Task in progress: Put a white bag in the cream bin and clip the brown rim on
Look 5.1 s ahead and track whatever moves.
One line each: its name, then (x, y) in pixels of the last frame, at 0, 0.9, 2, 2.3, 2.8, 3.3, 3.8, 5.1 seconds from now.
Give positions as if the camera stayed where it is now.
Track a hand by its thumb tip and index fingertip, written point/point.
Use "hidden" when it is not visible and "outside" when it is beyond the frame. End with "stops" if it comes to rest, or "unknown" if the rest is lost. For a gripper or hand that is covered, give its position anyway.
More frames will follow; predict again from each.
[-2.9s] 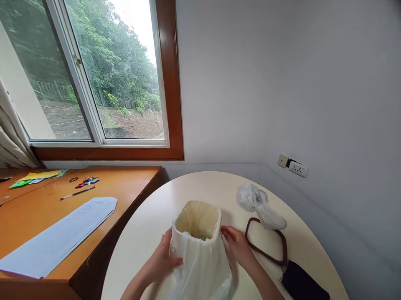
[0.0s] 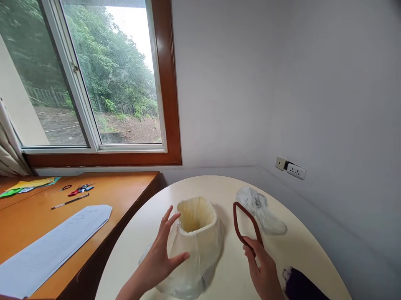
brown square rim: (248, 227) (210, 205) (178, 185) (177, 186) (184, 199) (188, 206) (190, 208) (191, 210)
left hand: (184, 246)/(180, 214) (194, 206)/(188, 186) (164, 191)/(161, 178) (162, 191)/(161, 178) (169, 193)/(174, 183) (174, 195)/(180, 186) (178, 194)/(184, 192) (181, 200)/(185, 207)
right hand: (247, 250)/(242, 240) (215, 228)/(209, 227) (212, 230)/(205, 220) (210, 230)/(208, 232) (216, 218)/(214, 215) (211, 221)/(205, 204) (207, 225)/(209, 222) (204, 224)/(206, 223)

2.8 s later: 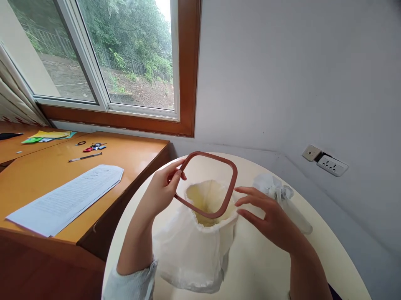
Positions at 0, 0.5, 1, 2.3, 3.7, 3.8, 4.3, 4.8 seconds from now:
brown square rim: (206, 185) (211, 196) (212, 197) (211, 199) (212, 202) stops
left hand: (183, 171)/(190, 158) (189, 174)/(197, 164) (193, 173)/(199, 171) (196, 180)/(199, 188) (196, 183)/(202, 184) (197, 184)/(204, 185) (198, 189)/(203, 187) (196, 187)/(197, 191)
right hand: (241, 211)/(236, 206) (235, 216)/(231, 194) (230, 219)/(232, 216) (226, 216)/(227, 214) (223, 222)/(233, 221) (224, 223)/(236, 223) (226, 224)/(238, 221) (227, 225)/(228, 208)

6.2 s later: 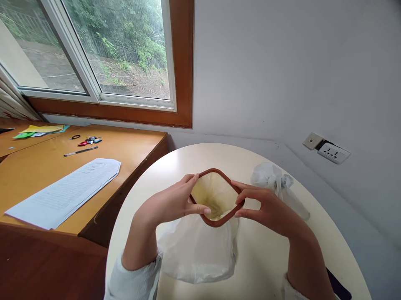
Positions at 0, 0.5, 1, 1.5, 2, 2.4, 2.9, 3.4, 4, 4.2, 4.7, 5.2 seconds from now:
cream bin lined with a white bag: (206, 221) (207, 221) (208, 220) (208, 220) (209, 220) (210, 220) (209, 220) (210, 219) (213, 216) (216, 197) (220, 194) (250, 226)
brown square rim: (216, 197) (217, 198) (217, 198) (217, 198) (218, 198) (218, 199) (218, 198) (218, 197) (222, 198) (222, 192) (226, 191) (266, 209)
left hand: (211, 209)/(206, 178) (212, 213)/(209, 178) (214, 217)/(210, 179) (211, 217)/(206, 173) (213, 218)/(210, 177) (212, 218)/(211, 176) (213, 218)/(210, 176) (198, 180)/(186, 184) (200, 178)/(202, 176) (199, 173)/(203, 166) (201, 171)/(205, 157) (217, 192)/(223, 178)
right hand: (237, 213)/(239, 210) (237, 204)/(229, 180) (237, 203)/(228, 181) (237, 203)/(227, 181) (239, 203)/(230, 181) (239, 204)/(231, 182) (239, 204)/(231, 183) (244, 187)/(238, 191) (243, 190)/(239, 172) (244, 189)/(241, 167) (250, 189)/(246, 164) (287, 203)/(275, 184)

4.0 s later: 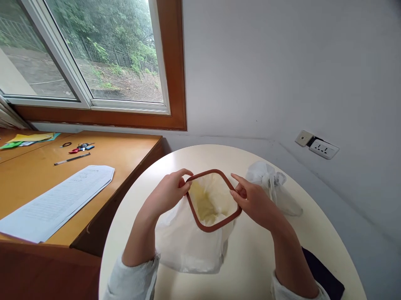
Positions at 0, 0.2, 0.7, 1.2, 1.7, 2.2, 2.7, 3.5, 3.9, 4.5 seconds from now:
cream bin lined with a white bag: (204, 218) (206, 200) (209, 197) (238, 226) (277, 229) (284, 223) (294, 225) (299, 228) stops
brown square rim: (213, 200) (212, 194) (214, 194) (254, 208) (296, 204) (306, 201) (306, 197) (309, 200) stops
left hand: (192, 181)/(194, 180) (189, 176)/(194, 169) (190, 175)/(195, 161) (206, 195)/(213, 181) (204, 202)/(210, 186) (213, 207)/(218, 190) (272, 264)/(284, 237) (233, 250)/(241, 232) (192, 242)/(198, 211) (191, 263)/(199, 233)
right hand: (234, 191)/(231, 174) (235, 190)/(232, 168) (240, 190)/(236, 165) (276, 202)/(265, 183) (319, 204)/(301, 189) (326, 203)/(316, 186) (323, 196)/(317, 183) (333, 191)/(330, 180) (255, 230)/(242, 207) (216, 257)/(211, 228)

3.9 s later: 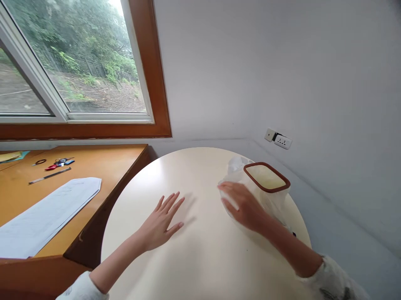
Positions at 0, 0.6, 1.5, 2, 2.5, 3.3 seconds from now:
left hand: (182, 223)/(186, 198) (184, 243)/(188, 217) (184, 242)/(189, 217) (184, 240)/(190, 217) (181, 236)/(187, 222) (168, 235)/(174, 238)
right hand: (226, 200)/(217, 187) (204, 234)/(199, 214) unknown

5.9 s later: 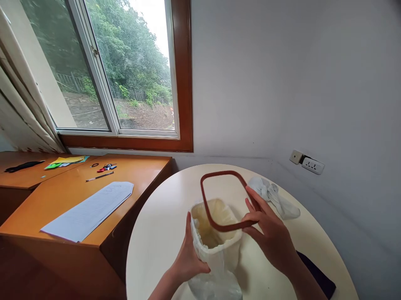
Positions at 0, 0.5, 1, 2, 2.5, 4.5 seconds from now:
brown square rim: (230, 201) (242, 200) (236, 197) (258, 215) (272, 221) (277, 225)
right hand: (244, 224)/(242, 227) (244, 211)/(242, 209) (239, 215)/(235, 208) (253, 222)/(250, 221) (259, 225)/(258, 229) unknown

